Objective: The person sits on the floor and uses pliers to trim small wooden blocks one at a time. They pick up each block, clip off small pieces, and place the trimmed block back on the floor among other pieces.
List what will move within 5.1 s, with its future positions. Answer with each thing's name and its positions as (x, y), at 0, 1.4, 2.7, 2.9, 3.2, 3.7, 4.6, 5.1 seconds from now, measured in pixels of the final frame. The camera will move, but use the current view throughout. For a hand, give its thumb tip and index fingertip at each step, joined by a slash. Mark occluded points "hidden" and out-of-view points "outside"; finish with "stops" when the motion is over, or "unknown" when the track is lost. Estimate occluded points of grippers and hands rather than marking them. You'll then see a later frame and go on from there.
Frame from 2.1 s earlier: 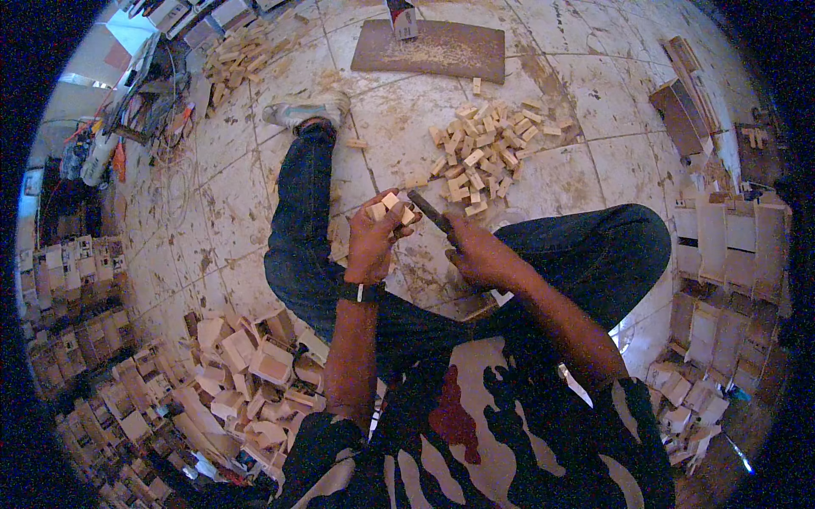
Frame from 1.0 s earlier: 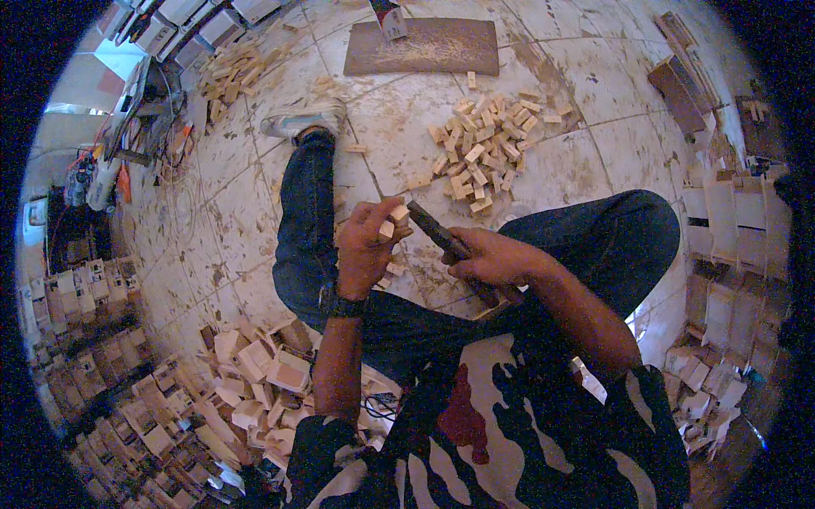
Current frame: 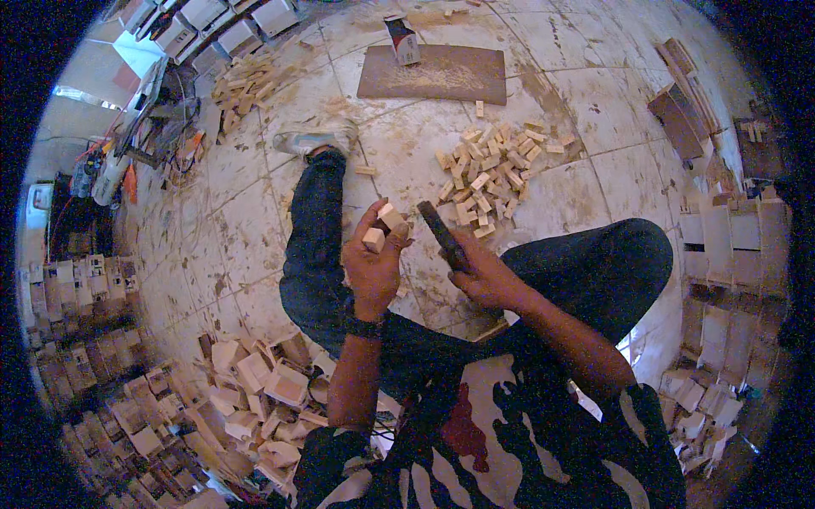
pliers: (446, 239) (445, 248) (441, 248) (437, 244) (441, 235) (445, 258) (438, 241) (437, 238)
pair of small wooden blocks: (383, 228) (379, 236) (385, 233) (394, 236) (393, 230) (385, 250) (385, 240) (388, 238)
left hand: (401, 225)/(387, 204) (394, 231)/(378, 215) (397, 238)/(387, 218) (392, 231)/(400, 213) (405, 225)/(400, 208) (402, 244)/(388, 221) (412, 236)/(389, 214) (418, 233)/(391, 210)
right hand: (456, 273)/(445, 230) (460, 287)/(442, 245) (457, 280)/(435, 237) (462, 272)/(439, 229) (459, 262)/(438, 216) (458, 299)/(436, 253) (455, 275)/(439, 225) (456, 271)/(440, 220)

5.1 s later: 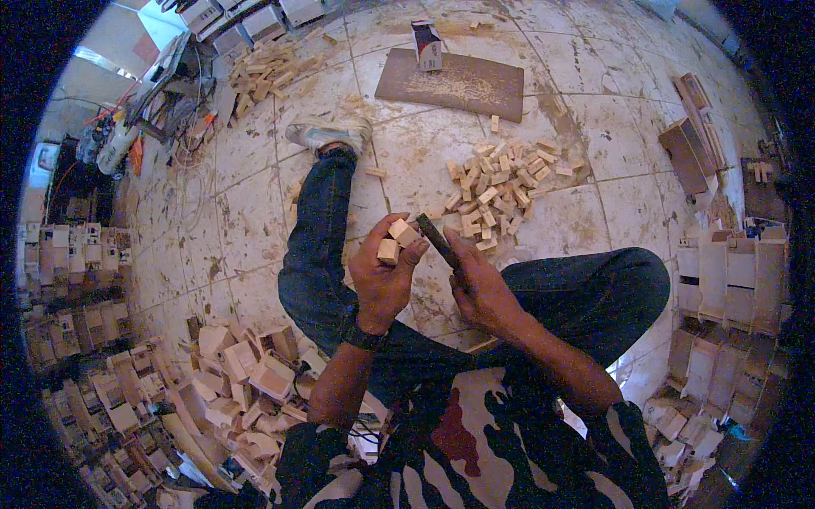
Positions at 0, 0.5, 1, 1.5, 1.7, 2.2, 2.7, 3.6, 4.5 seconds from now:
pliers: (443, 247) (445, 245) (444, 252) (442, 259) (443, 263) (443, 265) (455, 272) (447, 255) (446, 252)
pair of small wooden blocks: (396, 242) (395, 237) (378, 241) (385, 248) (385, 248) (385, 251) (397, 257) (400, 255) (408, 257)
left hand: (427, 240)/(402, 214) (425, 238)/(400, 214) (375, 225)/(391, 220) (392, 235)/(399, 235) (394, 237)/(400, 235) (396, 240)/(403, 237) (408, 261)/(403, 236) (397, 243)/(405, 245) (405, 244)/(413, 247)
right hand: (458, 282)/(448, 230) (465, 276)/(451, 231) (461, 285)/(449, 239) (471, 286)/(443, 249) (473, 290)/(444, 251) (474, 292)/(445, 253) (471, 303)/(449, 262) (459, 288)/(451, 242) (462, 284)/(452, 237)

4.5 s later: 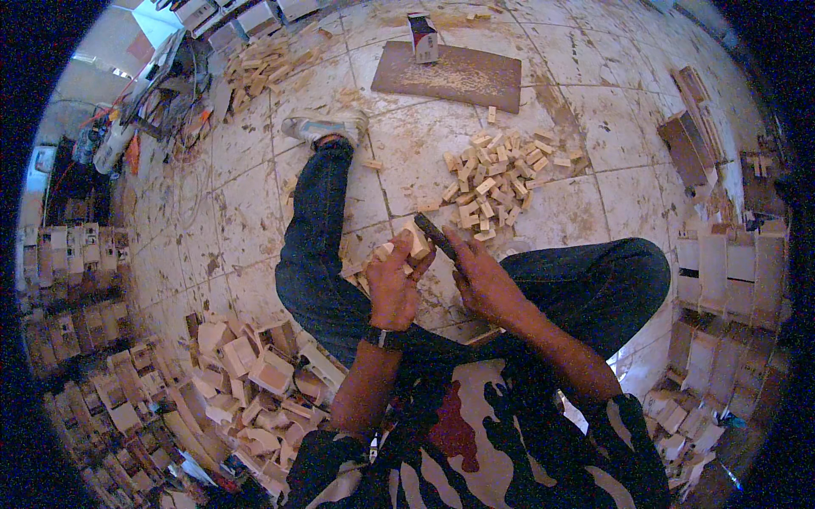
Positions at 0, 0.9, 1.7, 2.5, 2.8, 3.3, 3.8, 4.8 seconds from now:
pliers: (443, 243) (442, 237) (459, 235) (451, 247) (446, 244) (476, 236) (527, 214) (495, 231)
pair of small wooden blocks: (405, 248) (406, 244) (403, 243) (408, 243) (404, 242) (409, 229) (452, 203) hidden
left hand: (402, 235)/(409, 238) (410, 235)/(407, 237) (408, 234)/(408, 235) (421, 235)/(400, 226) (417, 235)/(394, 225) (413, 220)/(412, 221) (461, 214)/(451, 205) (356, 209)/(338, 206)
right hand: (460, 274)/(449, 227) (473, 266)/(452, 225) (471, 269)/(469, 220) (461, 282)/(456, 237) (463, 274)/(454, 239) (466, 259)/(472, 229) (509, 218)/(515, 205) (480, 250)/(489, 243)

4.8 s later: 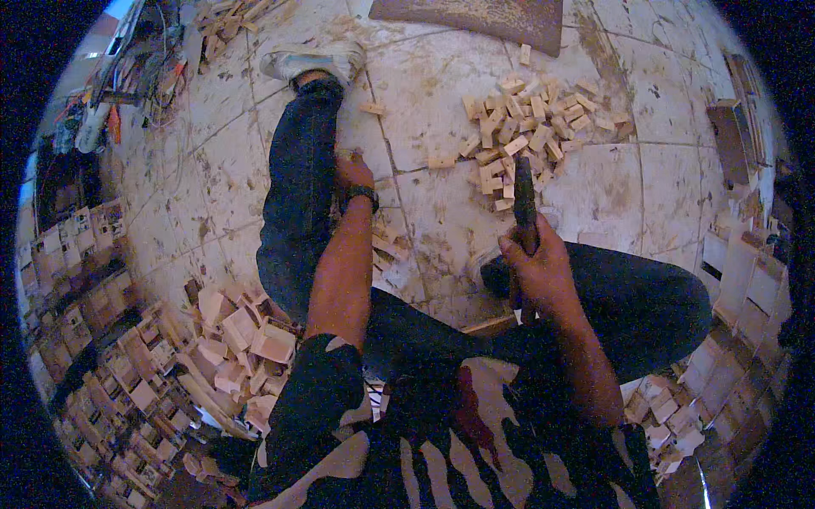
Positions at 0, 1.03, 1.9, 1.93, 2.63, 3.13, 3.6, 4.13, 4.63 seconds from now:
pliers: (525, 216) (505, 214) (548, 214) (550, 216) (517, 235) (508, 219) (515, 223) (478, 224) (528, 212)
small wooden block: hidden (375, 198) (436, 230) (438, 231) (455, 229) (471, 255) (425, 211) (401, 198) hidden
left hand: (356, 155)/(336, 151) (378, 207)/(377, 198) (427, 201)/(452, 200) (427, 200)/(453, 201) (436, 205)/(458, 203) (468, 245)/(461, 228) (430, 213)/(427, 197) (387, 192)/(391, 180) (402, 165)/(386, 165)
right hand: (504, 239)/(516, 229) (492, 242)/(504, 221) (503, 218)/(518, 212) (504, 216)/(518, 211) (487, 235)/(502, 225) (485, 244)/(497, 210) (494, 261)/(495, 228) (480, 255)/(485, 211) (496, 231)/(508, 217)

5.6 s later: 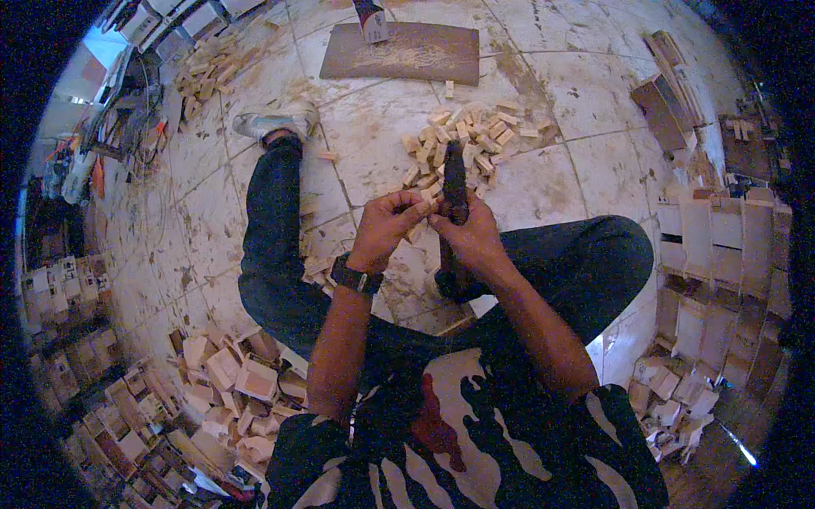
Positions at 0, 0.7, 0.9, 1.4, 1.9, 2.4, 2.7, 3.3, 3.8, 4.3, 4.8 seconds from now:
pliers: (453, 197) (466, 197) (469, 197) (469, 194) (431, 213) (440, 214) (408, 227) (402, 222) (371, 327) (412, 265) (416, 264)
small wooden block: hidden (404, 219) (411, 222) (418, 230) (407, 246) (369, 211) (365, 208) (369, 208) (392, 202) (339, 205) (365, 216)
left hand: (426, 204)/(424, 206) (399, 221)/(409, 227) (403, 227)/(417, 233) (404, 229)/(419, 222) (411, 247)/(415, 217) (358, 205)/(364, 200) (363, 205)/(361, 203) (352, 202)/(362, 199) (368, 198)/(372, 187) (347, 209)/(332, 187) (369, 217)/(351, 193)
right hand: (432, 218)/(441, 206) (431, 211)/(444, 201) (433, 210)/(445, 199) (435, 210)/(446, 196) (425, 235)/(421, 216) (434, 251)/(432, 220) (427, 253)/(416, 217) (436, 243)/(417, 208) (400, 318)/(371, 299) (407, 296)/(408, 281) (407, 290)/(405, 270)

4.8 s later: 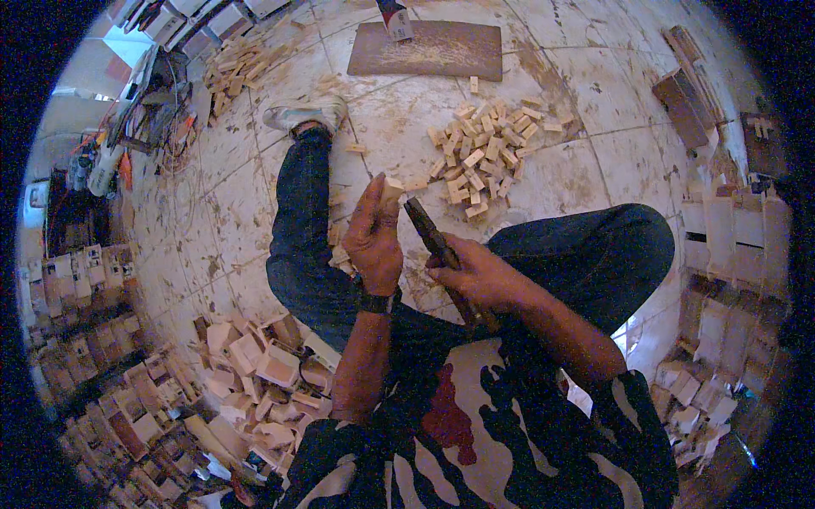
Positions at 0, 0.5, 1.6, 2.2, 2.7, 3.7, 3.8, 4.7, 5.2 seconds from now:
pliers: (441, 249) (436, 235) (451, 222) (438, 246) (436, 247) (432, 225) stops
left hand: (395, 202)/(378, 179) (402, 202)/(387, 180) (402, 208)/(393, 198) (383, 210)/(376, 195) (390, 210)/(381, 194) (399, 210)/(386, 196) (398, 210)/(386, 197) (396, 208)/(386, 197) (401, 207)/(392, 198)
right hand: (431, 275)/(430, 256) (437, 269)/(436, 245) (462, 233)/(459, 211) (429, 272)/(433, 257) (425, 273)/(424, 257) (454, 262)/(447, 234) (456, 258)/(449, 231) (436, 261)/(443, 238) (456, 252)/(453, 226)

